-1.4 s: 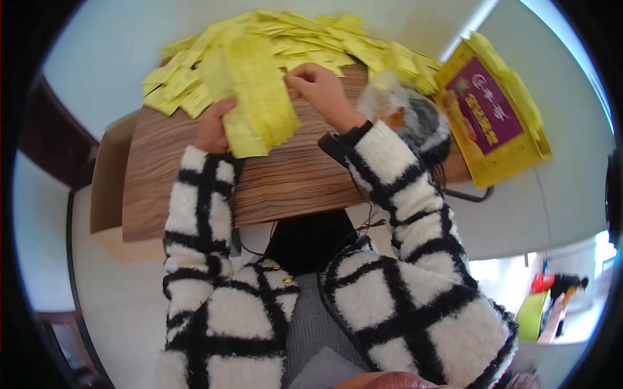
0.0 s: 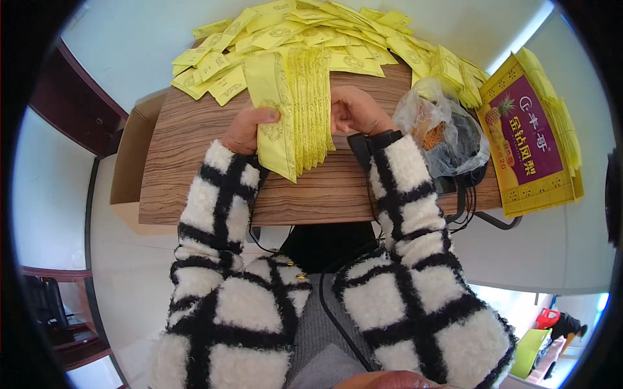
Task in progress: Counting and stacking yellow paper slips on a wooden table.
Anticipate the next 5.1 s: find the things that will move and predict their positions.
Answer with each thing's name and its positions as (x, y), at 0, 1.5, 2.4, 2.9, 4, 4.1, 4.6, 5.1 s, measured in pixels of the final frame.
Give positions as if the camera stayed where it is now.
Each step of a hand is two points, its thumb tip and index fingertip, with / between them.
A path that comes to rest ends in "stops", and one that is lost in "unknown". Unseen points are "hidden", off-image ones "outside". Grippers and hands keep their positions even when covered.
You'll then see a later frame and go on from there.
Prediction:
stack of yellow paper slips: (292, 109) (316, 105) (308, 106) (311, 131) (309, 115) (308, 115) (316, 113) (316, 110)
left hand: (273, 115)/(295, 92) (327, 122)/(311, 80) (321, 122)/(295, 76) (318, 130)/(319, 99) (283, 82)/(286, 75) (286, 81)/(290, 72) (319, 124)/(300, 88) (321, 120)/(306, 91)
right hand: (330, 87)/(324, 108) (330, 120)/(314, 46) (314, 119)/(304, 79) (312, 117)/(295, 87) (319, 113)/(305, 80) (319, 115)/(304, 82) (324, 116)/(310, 83) (312, 106)/(325, 45)

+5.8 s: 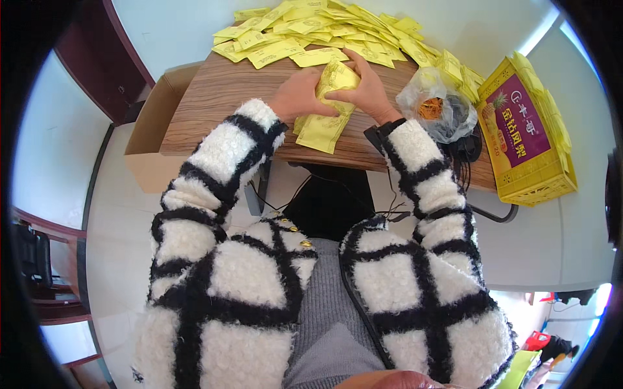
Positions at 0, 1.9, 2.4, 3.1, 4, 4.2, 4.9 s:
stack of yellow paper slips: (328, 105) (325, 92) (321, 92) (328, 87) (319, 105) (319, 106) (330, 103)
left hand: (334, 111)/(323, 80) (332, 102)/(334, 80) (315, 93)/(331, 91) (329, 92)/(320, 62) (305, 117)/(307, 83) (301, 115)/(297, 74) (309, 115)/(302, 87)
right hand: (328, 97)/(345, 52) (360, 81)/(378, 54) (379, 62)/(367, 41) (389, 79)/(381, 72) (342, 120)/(331, 84) (346, 120)/(335, 87) (352, 118)/(350, 89)

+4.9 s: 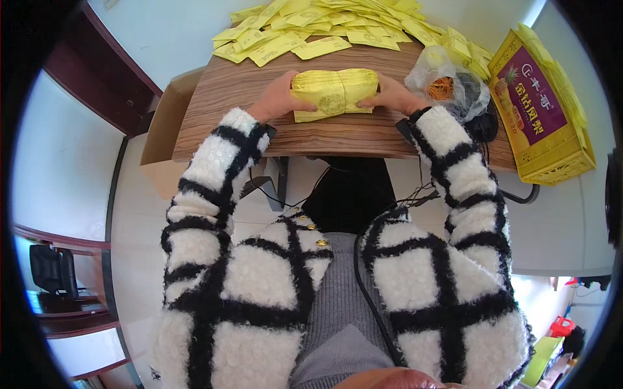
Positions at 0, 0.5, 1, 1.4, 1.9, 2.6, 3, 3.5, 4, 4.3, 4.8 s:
left hand: (314, 108)/(304, 79) (310, 82)/(296, 80) (332, 114)/(321, 76) (331, 117)/(323, 77) (332, 112)/(322, 73) (296, 67)/(301, 73) (293, 64)/(301, 70) (294, 70)/(306, 74) (340, 101)/(325, 64) (343, 93)/(335, 75) (339, 88)/(338, 73)
right hand: (359, 107)/(354, 77) (365, 79)/(366, 91) (348, 81)/(353, 78) (333, 84)/(344, 82) (350, 62)/(350, 62) (360, 68)/(368, 79) (358, 78)/(363, 87) stops

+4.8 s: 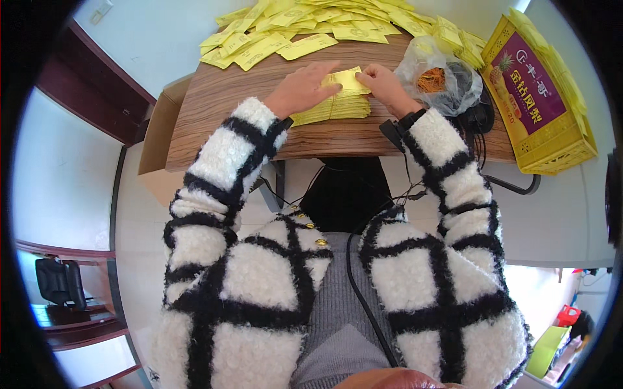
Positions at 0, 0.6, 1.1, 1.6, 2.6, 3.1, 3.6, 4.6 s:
stack of yellow paper slips: (332, 97) (333, 97) (329, 94) (326, 97) (327, 91) (324, 88) (274, 95) (276, 100)
left hand: (336, 85)/(334, 69) (329, 100)/(323, 72) (331, 114)/(331, 64) (330, 89)/(327, 66) (323, 107)/(328, 74) (318, 105)/(322, 76) (278, 104)/(284, 76) (275, 109)/(280, 82)
right hand: (355, 74)/(360, 81) (360, 75)/(364, 82) (371, 72)/(371, 84) (358, 80)/(365, 88) (366, 108)/(371, 110) (354, 112)/(361, 112) (370, 129)/(385, 126) (359, 141)/(373, 131)

